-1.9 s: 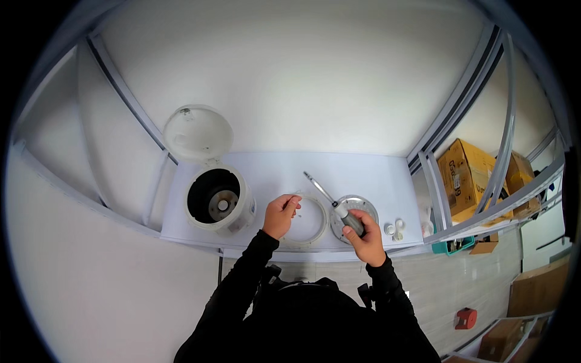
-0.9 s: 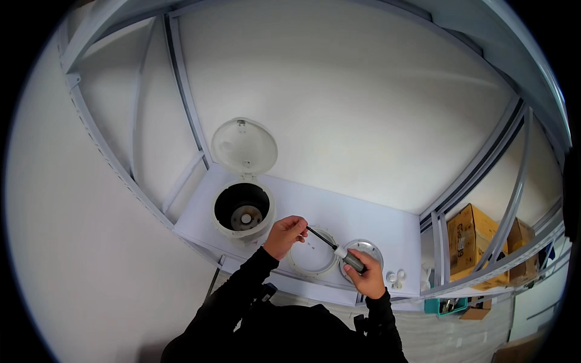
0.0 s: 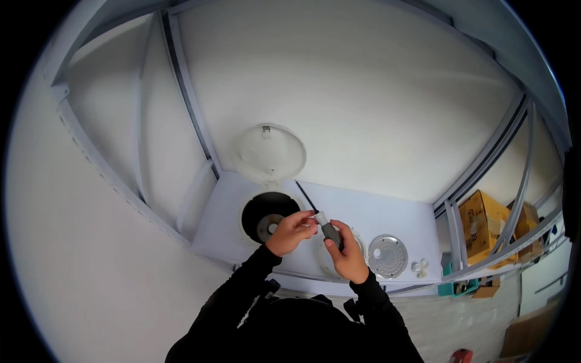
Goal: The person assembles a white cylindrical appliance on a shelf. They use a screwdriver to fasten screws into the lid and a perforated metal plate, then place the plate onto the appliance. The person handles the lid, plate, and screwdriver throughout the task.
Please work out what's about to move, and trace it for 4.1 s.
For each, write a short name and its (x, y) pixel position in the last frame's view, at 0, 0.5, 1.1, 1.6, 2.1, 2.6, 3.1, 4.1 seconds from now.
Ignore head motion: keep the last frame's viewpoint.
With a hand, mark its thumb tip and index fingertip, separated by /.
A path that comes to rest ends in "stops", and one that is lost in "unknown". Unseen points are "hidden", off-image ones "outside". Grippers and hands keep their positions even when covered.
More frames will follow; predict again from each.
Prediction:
gray-handled screwdriver: (321, 219) (282, 208) (277, 204) (274, 203) (275, 201) (275, 202) (277, 202) (278, 207)
small screw: (296, 181) (269, 173) (268, 169) (266, 169) (266, 168) (266, 169) (267, 170) hidden
left hand: (313, 226)/(315, 214) (281, 215)/(290, 206) (277, 211)/(286, 203) (275, 209)/(284, 201) stops
right hand: (327, 241)/(331, 223) (278, 229)/(288, 211) (270, 224)/(282, 210) (263, 222)/(283, 210) (269, 223)/(280, 211) (275, 220)/(283, 210) (275, 220)/(286, 209) (279, 226)/(287, 216)

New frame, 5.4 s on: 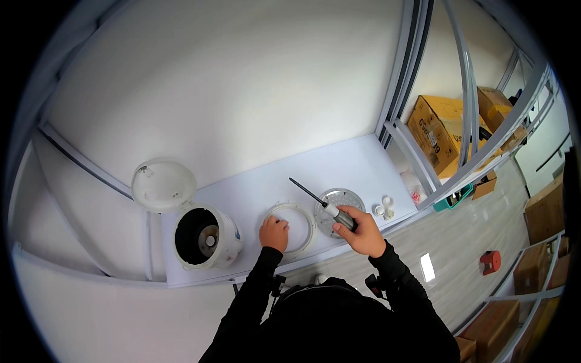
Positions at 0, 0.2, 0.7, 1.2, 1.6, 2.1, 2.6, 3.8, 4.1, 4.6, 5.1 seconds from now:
gray-handled screwdriver: (331, 210) (332, 210) (329, 207) (318, 218) (317, 221) (316, 221) (296, 229) (182, 203) (177, 201) stops
small screw: hidden hidden hidden (274, 204) (271, 208) (274, 211) (250, 217) (149, 179) stops
left hand: (287, 228)/(286, 224) (286, 228)/(284, 226) (285, 205)/(286, 205) (268, 207)/(272, 202) (265, 208)/(271, 209) (268, 210)/(273, 211) (242, 215)/(249, 214) (182, 201)/(190, 190) (178, 199)/(186, 191) stops
right hand: (335, 227)/(335, 211) (336, 225)/(337, 210) (333, 223)/(332, 207) (326, 231)/(323, 215) (325, 233)/(321, 217) (325, 233)/(321, 214) (306, 239)/(298, 226) (182, 227)/(178, 208) (178, 227)/(175, 208) stops

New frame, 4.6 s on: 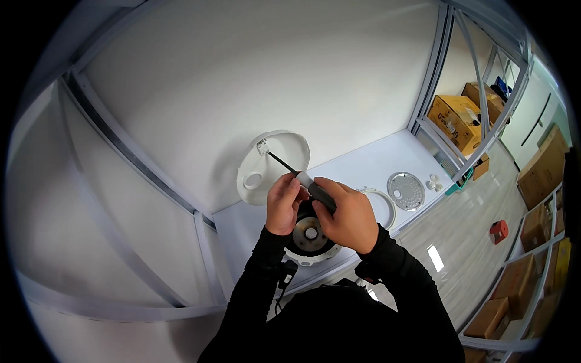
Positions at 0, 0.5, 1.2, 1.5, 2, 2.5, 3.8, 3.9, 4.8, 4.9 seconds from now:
gray-handled screwdriver: (304, 180) (304, 178) (297, 175) (297, 175) (298, 175) (298, 175) (296, 172) (295, 172) (380, 173) (389, 168)
left hand: (293, 180)/(299, 174) (294, 178)/(300, 173) (290, 179)/(296, 163) (289, 178)/(297, 160) (292, 175)/(300, 159) (294, 176)/(300, 158) (288, 175)/(295, 159) (288, 175)/(294, 160) (326, 193)/(328, 184) (350, 195)/(350, 189)
right hand: (319, 206)/(319, 183) (319, 203)/(319, 181) (317, 204)/(316, 174) (313, 199)/(322, 175) (314, 197)/(323, 173) (310, 203)/(321, 178) (312, 202)/(322, 177) (313, 203)/(320, 177) (400, 199)/(407, 180) (408, 191)/(406, 177)

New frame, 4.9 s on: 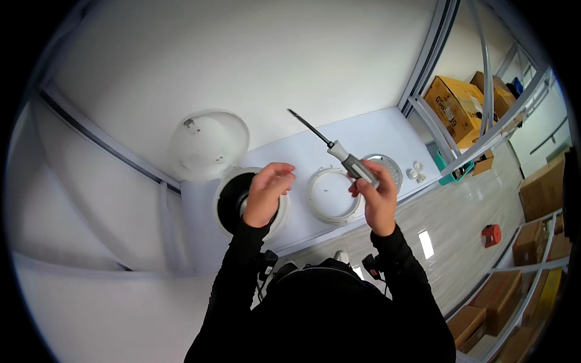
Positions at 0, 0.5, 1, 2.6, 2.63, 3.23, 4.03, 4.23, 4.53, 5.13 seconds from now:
gray-handled screwdriver: (338, 152) (380, 172) (409, 174) (382, 180) (382, 179) (337, 178) (229, 165) (226, 164) (223, 164) (216, 162)
small screw: (328, 191) hidden hidden (338, 165) (338, 165) (279, 154) (180, 138) (178, 138) (177, 139) (170, 139)
left hand: (288, 177)/(292, 170) (323, 193)/(321, 187) (316, 192)/(315, 193) (331, 166)/(330, 157) (330, 166)/(329, 157) (295, 164)/(289, 151) (226, 170)/(237, 158) (224, 168)/(236, 158) (221, 166)/(234, 155) (220, 164)/(232, 147)
right hand: (358, 182)/(361, 164) (396, 197)/(388, 176) (412, 192)/(411, 174) (392, 194)/(392, 177) (391, 193)/(392, 177) (354, 198)/(351, 174) (234, 197)/(234, 171) (229, 197)/(230, 171) (224, 195)/(227, 170) (219, 197)/(228, 164)

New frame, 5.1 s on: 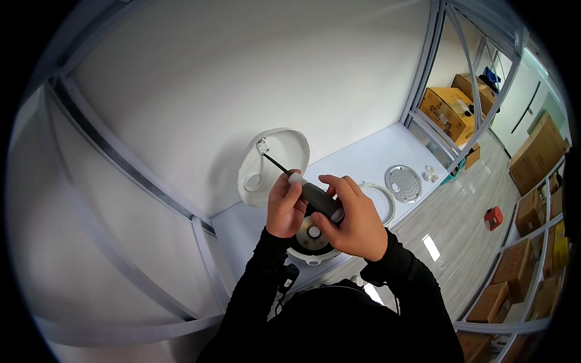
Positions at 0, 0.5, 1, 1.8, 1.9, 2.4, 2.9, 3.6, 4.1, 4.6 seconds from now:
gray-handled screwdriver: (297, 181) (297, 177) (299, 175) (299, 176) (299, 177) (298, 177) (298, 179) (316, 189) (395, 183) (376, 186)
left hand: (294, 185)/(298, 168) (287, 182)/(296, 166) (294, 181)/(298, 162) (289, 179)/(297, 164) (290, 178)/(296, 162) (289, 177)/(294, 164) (288, 178)/(293, 167) (275, 183)/(271, 167) (303, 209)/(303, 202) (282, 231)/(276, 228)
right hand: (318, 212)/(324, 178) (320, 205)/(326, 181) (321, 206)/(327, 177) (321, 198)/(327, 180) (322, 199)/(328, 181) (320, 199)/(327, 182) (315, 204)/(324, 186) (342, 205)/(344, 187) (381, 199)/(386, 196) (367, 192)/(370, 186)

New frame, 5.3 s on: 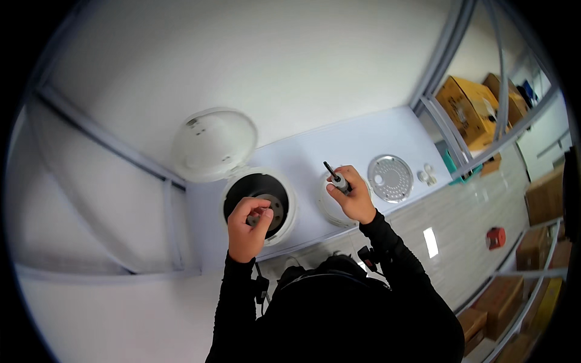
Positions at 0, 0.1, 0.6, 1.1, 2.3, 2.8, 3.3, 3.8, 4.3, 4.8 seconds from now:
gray-handled screwdriver: (339, 181) (352, 183) (416, 175) (411, 185) (394, 174) (373, 188) (373, 193) stops
round perforated metal plate: (390, 178) (390, 178) (390, 178) (387, 179) (364, 183) (343, 198) stops
left hand: (270, 211)/(267, 205) (287, 210)/(284, 203) (361, 202)/(356, 191) (382, 208)/(369, 180) (363, 215)/(341, 179) (340, 228)/(320, 191) (337, 228)/(321, 190) (336, 227)/(321, 188) stops
right hand: (329, 187)/(332, 180) (343, 188)/(347, 181) (411, 183)/(412, 176) (410, 194)/(409, 183) (390, 187)/(386, 183) (370, 203)/(368, 198) stops

